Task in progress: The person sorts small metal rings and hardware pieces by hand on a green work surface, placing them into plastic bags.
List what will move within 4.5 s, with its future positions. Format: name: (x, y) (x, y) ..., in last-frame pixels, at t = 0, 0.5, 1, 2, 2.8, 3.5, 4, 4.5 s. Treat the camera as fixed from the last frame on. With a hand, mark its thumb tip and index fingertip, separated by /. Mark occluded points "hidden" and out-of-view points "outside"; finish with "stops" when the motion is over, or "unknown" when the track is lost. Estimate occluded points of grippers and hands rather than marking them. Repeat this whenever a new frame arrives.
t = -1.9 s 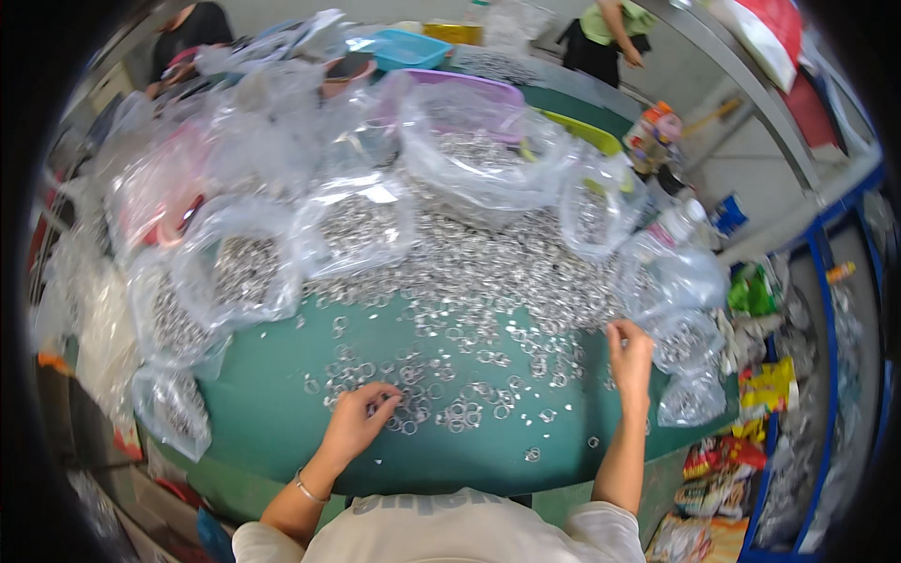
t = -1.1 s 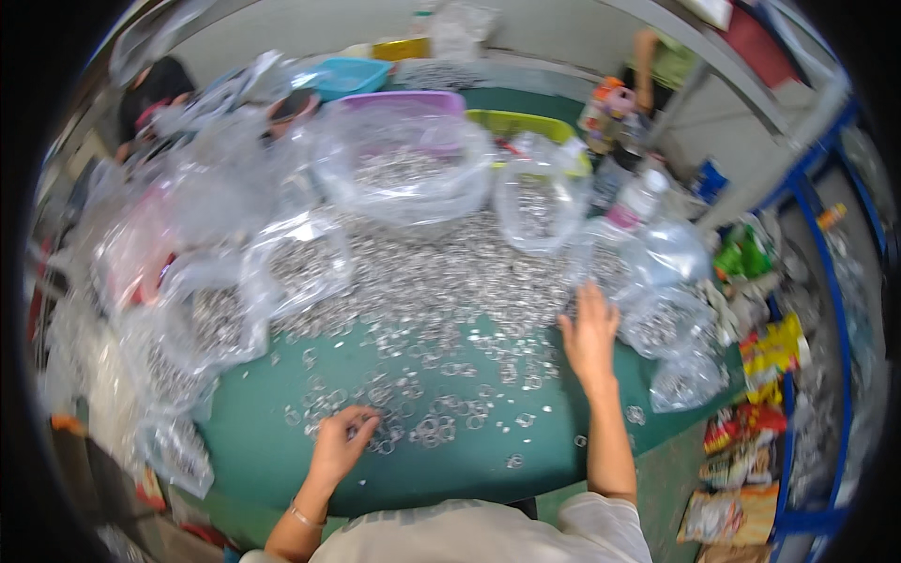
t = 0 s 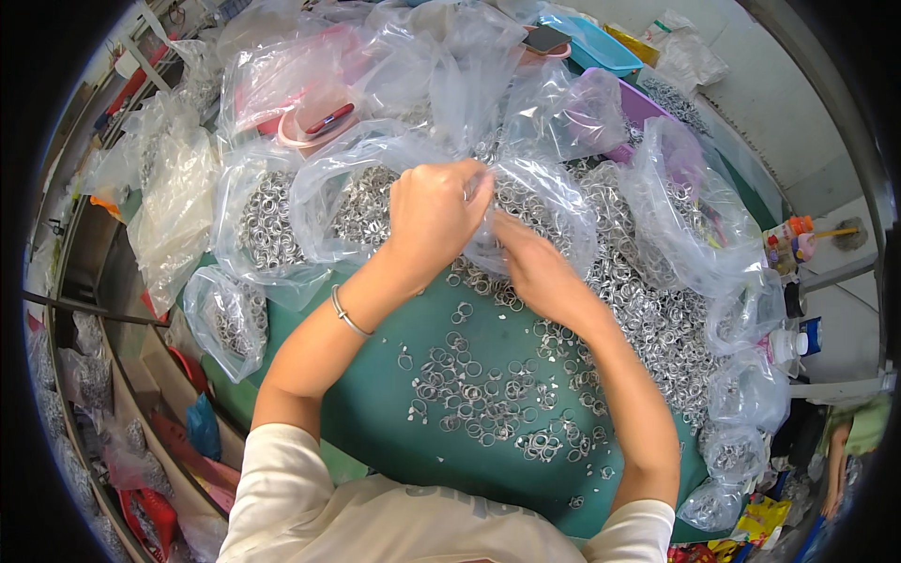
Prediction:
handful of silver rings: hidden hidden hidden hidden hidden (475, 412) (356, 384) hidden
left hand: (490, 178)/(480, 171) (489, 177)/(482, 168) (480, 189)/(475, 180) (466, 166)/(459, 148) (477, 259)/(476, 250) (472, 379)/(509, 382) (344, 361)/(357, 344) (347, 315)/(338, 285)
right hand: (519, 253)/(495, 219) (560, 224)/(553, 189) (550, 288)/(526, 258) (543, 272)/(540, 260) (522, 248)/(505, 219) (541, 428)/(531, 413) (524, 468)/(517, 459) (544, 477)/(546, 463)

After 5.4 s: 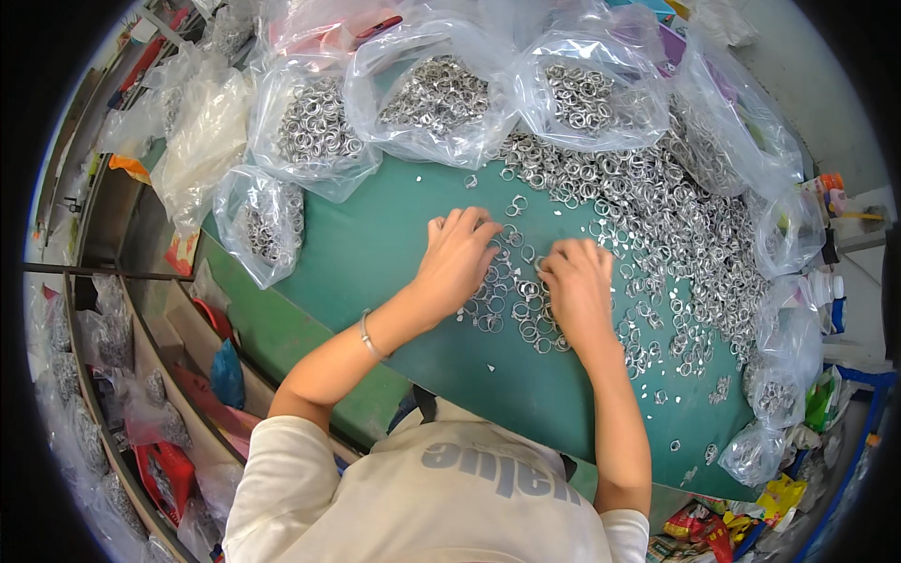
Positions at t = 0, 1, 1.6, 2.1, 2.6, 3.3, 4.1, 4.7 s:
small tangle of silver rings: hidden hidden hidden (575, 366) (586, 388) (634, 421) stops
small bunch of three silver rings: hidden hidden hidden hidden hidden hidden (591, 381) (556, 381)
left hand: (491, 253)/(499, 231) (463, 296)/(482, 260) (516, 334)/(547, 315) (550, 374)/(568, 342) (560, 393)/(577, 372) (588, 430)/(605, 419) (591, 385)/(597, 383) (549, 390)/(564, 371)
right hand: (544, 273)/(546, 269) (547, 378)/(550, 356) (585, 336)/(595, 321) (577, 367)/(577, 362) (598, 399)/(600, 391) (639, 420)/(644, 411) (607, 399)/(615, 388) (554, 408)/(557, 391)

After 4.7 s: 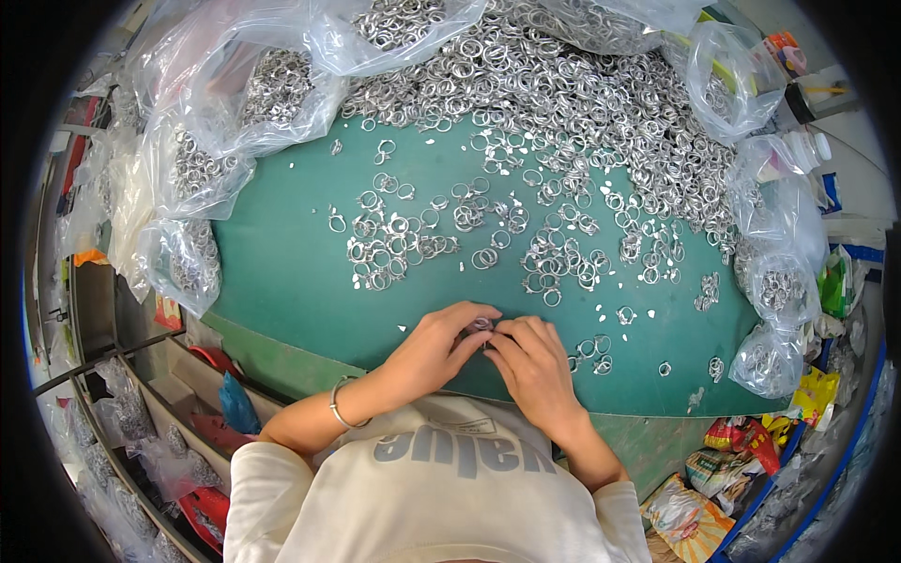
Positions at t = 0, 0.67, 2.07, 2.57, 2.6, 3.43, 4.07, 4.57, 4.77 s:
small bunch of three silver rings: (480, 327) (312, 261) hidden (279, 249) stops
left hand: (482, 337)/(495, 312) (310, 263)/(316, 252) (309, 252)/(304, 237) (372, 269)/(373, 250) (372, 266)/(371, 248) (413, 282)/(416, 259) (366, 281)/(367, 266) (413, 238)/(422, 220) (400, 237)/(409, 220)
right hand: (496, 355)/(492, 336) (503, 278)/(506, 258) (401, 237)/(395, 223) (490, 237)/(495, 232) (495, 238)/(500, 233) (460, 295)/(460, 284) (417, 307)/(410, 288) (426, 307)/(416, 289) (429, 305)/(422, 289)

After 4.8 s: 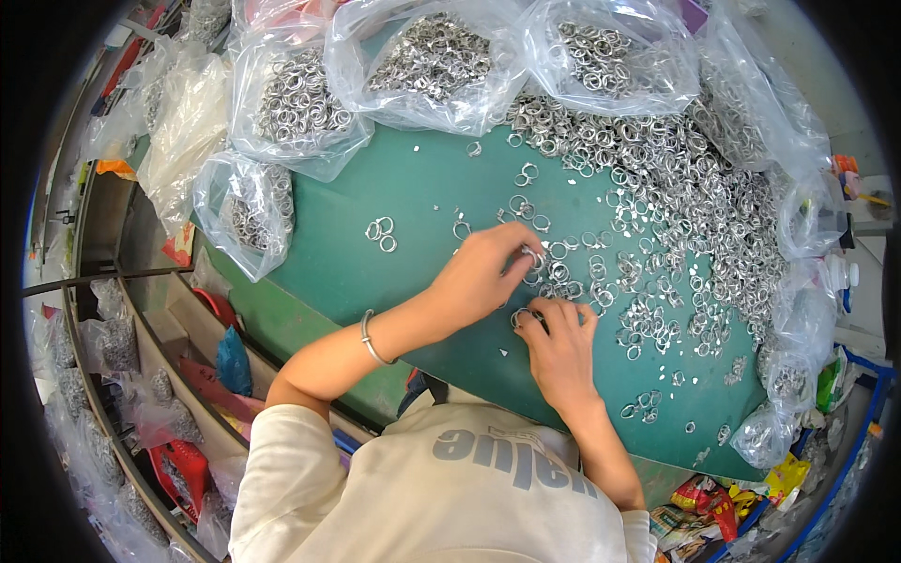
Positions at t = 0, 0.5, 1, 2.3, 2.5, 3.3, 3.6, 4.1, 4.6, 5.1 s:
bunch of silver rings: hidden hidden hidden hidden hidden hidden hidden (651, 356) (683, 362) (647, 316)
left hand: (522, 263)/(536, 250) (518, 328)/(537, 331) (439, 269)/(455, 261) (296, 247)/(268, 220) (474, 239)/(481, 213) (537, 318)/(546, 304) (553, 343)/(567, 321) (581, 272)/(593, 262) (630, 323)/(654, 307) (603, 321)/(617, 311)
right hand: (525, 333)/(525, 317) (531, 347)/(534, 332) (569, 298)/(575, 277) (577, 305)/(581, 286) (553, 252)/(559, 226) (549, 325)/(557, 299) (566, 341)/(570, 326) (641, 355)/(644, 341) (683, 359)/(681, 354) (648, 311)/(655, 310)

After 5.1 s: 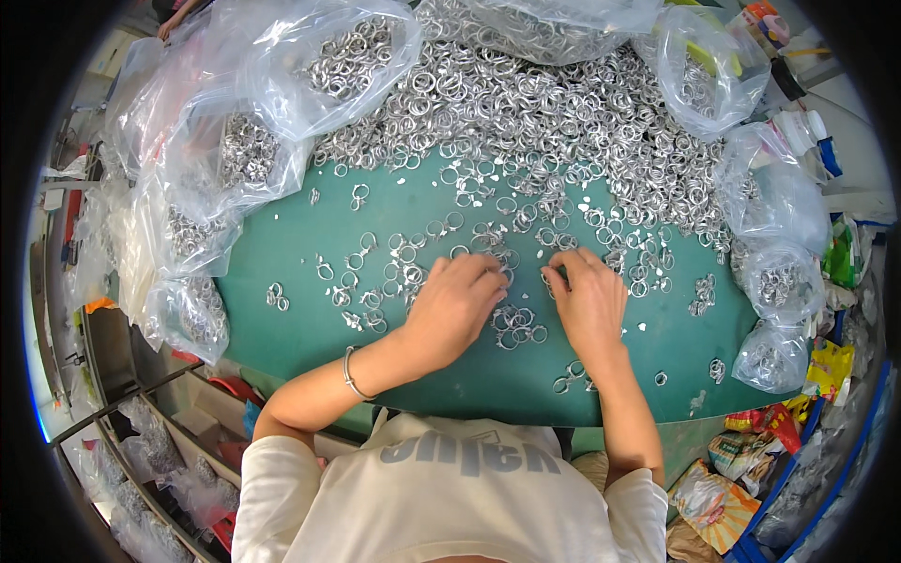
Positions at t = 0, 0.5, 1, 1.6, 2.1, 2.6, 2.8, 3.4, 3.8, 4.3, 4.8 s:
bunch of silver rings: (552, 274) (606, 283) (591, 285) (570, 287) (569, 312) (564, 308) (564, 314) (552, 326) (555, 327) (550, 343) (538, 348)
left hand: (493, 300)/(502, 285) (530, 325)/(544, 296) (552, 280)/(562, 265) (553, 279)/(563, 274) (552, 310)/(556, 296) (542, 317)/(549, 306) (540, 318)/(548, 306) (537, 316)/(545, 311) (540, 330)/(550, 320) (529, 346)/(533, 336) (525, 361)/(520, 353)
right hand: (551, 269)/(559, 264) (586, 278)/(588, 279) (587, 268)/(593, 259) (581, 289)/(571, 281) (562, 309)/(562, 305) (571, 301)/(572, 312) (577, 299)/(569, 315) (562, 316)/(551, 318) (556, 333)/(557, 335) (556, 351)/(559, 351) (537, 360)/(544, 358)

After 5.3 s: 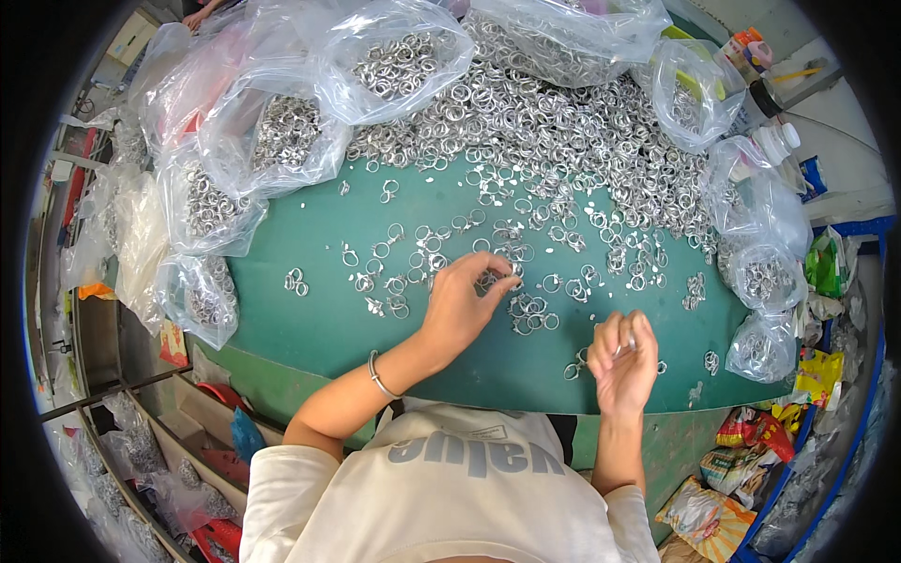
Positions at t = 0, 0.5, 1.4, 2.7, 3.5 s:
bunch of silver rings: (625, 346) (606, 341) (572, 331) (555, 319) (535, 312)
left hand: (509, 283)/(505, 275) (518, 321)/(528, 303) (507, 318)/(512, 306) (508, 315)/(516, 304) (510, 325)/(519, 300)
right hand: (632, 314)/(623, 336) (556, 322)/(566, 316) (596, 320)/(566, 294) (531, 312)/(528, 308) (547, 303)/(541, 317)

